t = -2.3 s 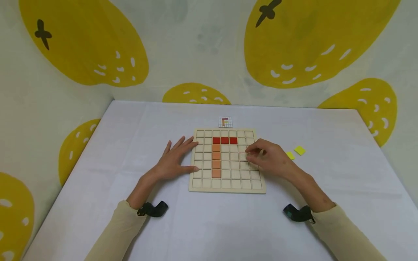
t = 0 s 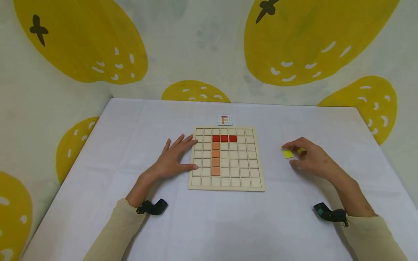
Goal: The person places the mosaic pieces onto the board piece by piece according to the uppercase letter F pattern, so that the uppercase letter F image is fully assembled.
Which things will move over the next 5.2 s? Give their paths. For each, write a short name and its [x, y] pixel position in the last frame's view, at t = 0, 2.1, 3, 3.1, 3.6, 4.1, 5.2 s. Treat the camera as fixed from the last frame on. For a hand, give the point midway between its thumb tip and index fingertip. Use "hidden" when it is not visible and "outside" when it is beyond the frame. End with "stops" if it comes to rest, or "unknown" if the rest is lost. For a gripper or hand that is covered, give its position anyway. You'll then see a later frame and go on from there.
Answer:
yellow square mosaic tile: [288, 154] [242, 150] [231, 153] [231, 153] [227, 155] stops
right hand: [291, 156] [246, 152] [234, 155] [234, 155] [230, 157] [228, 156] [242, 152]

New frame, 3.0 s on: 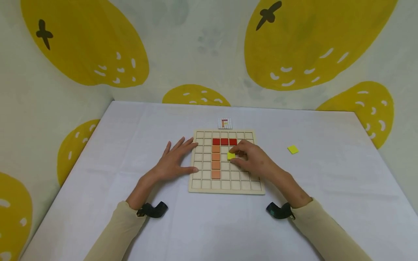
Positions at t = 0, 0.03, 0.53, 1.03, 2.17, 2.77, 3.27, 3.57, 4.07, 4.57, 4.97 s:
right hand: [234, 158] [234, 158] [230, 160] [228, 159] [242, 155] [257, 152] [267, 151] [273, 150] [280, 149] [288, 152] [297, 152]

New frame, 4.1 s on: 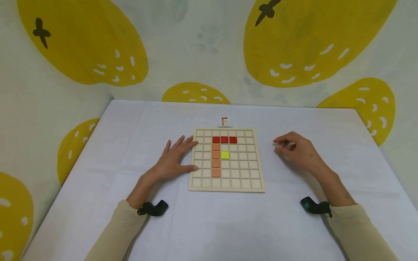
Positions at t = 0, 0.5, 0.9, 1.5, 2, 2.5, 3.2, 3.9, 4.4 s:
yellow square mosaic tile: [294, 147] [294, 147] [296, 147] [295, 149] [290, 147] [282, 145] [268, 145] [255, 149] [250, 152]
right hand: [280, 147] [288, 149] [297, 150] [299, 151] [294, 150] [286, 148] [272, 146] [259, 151] [253, 154]

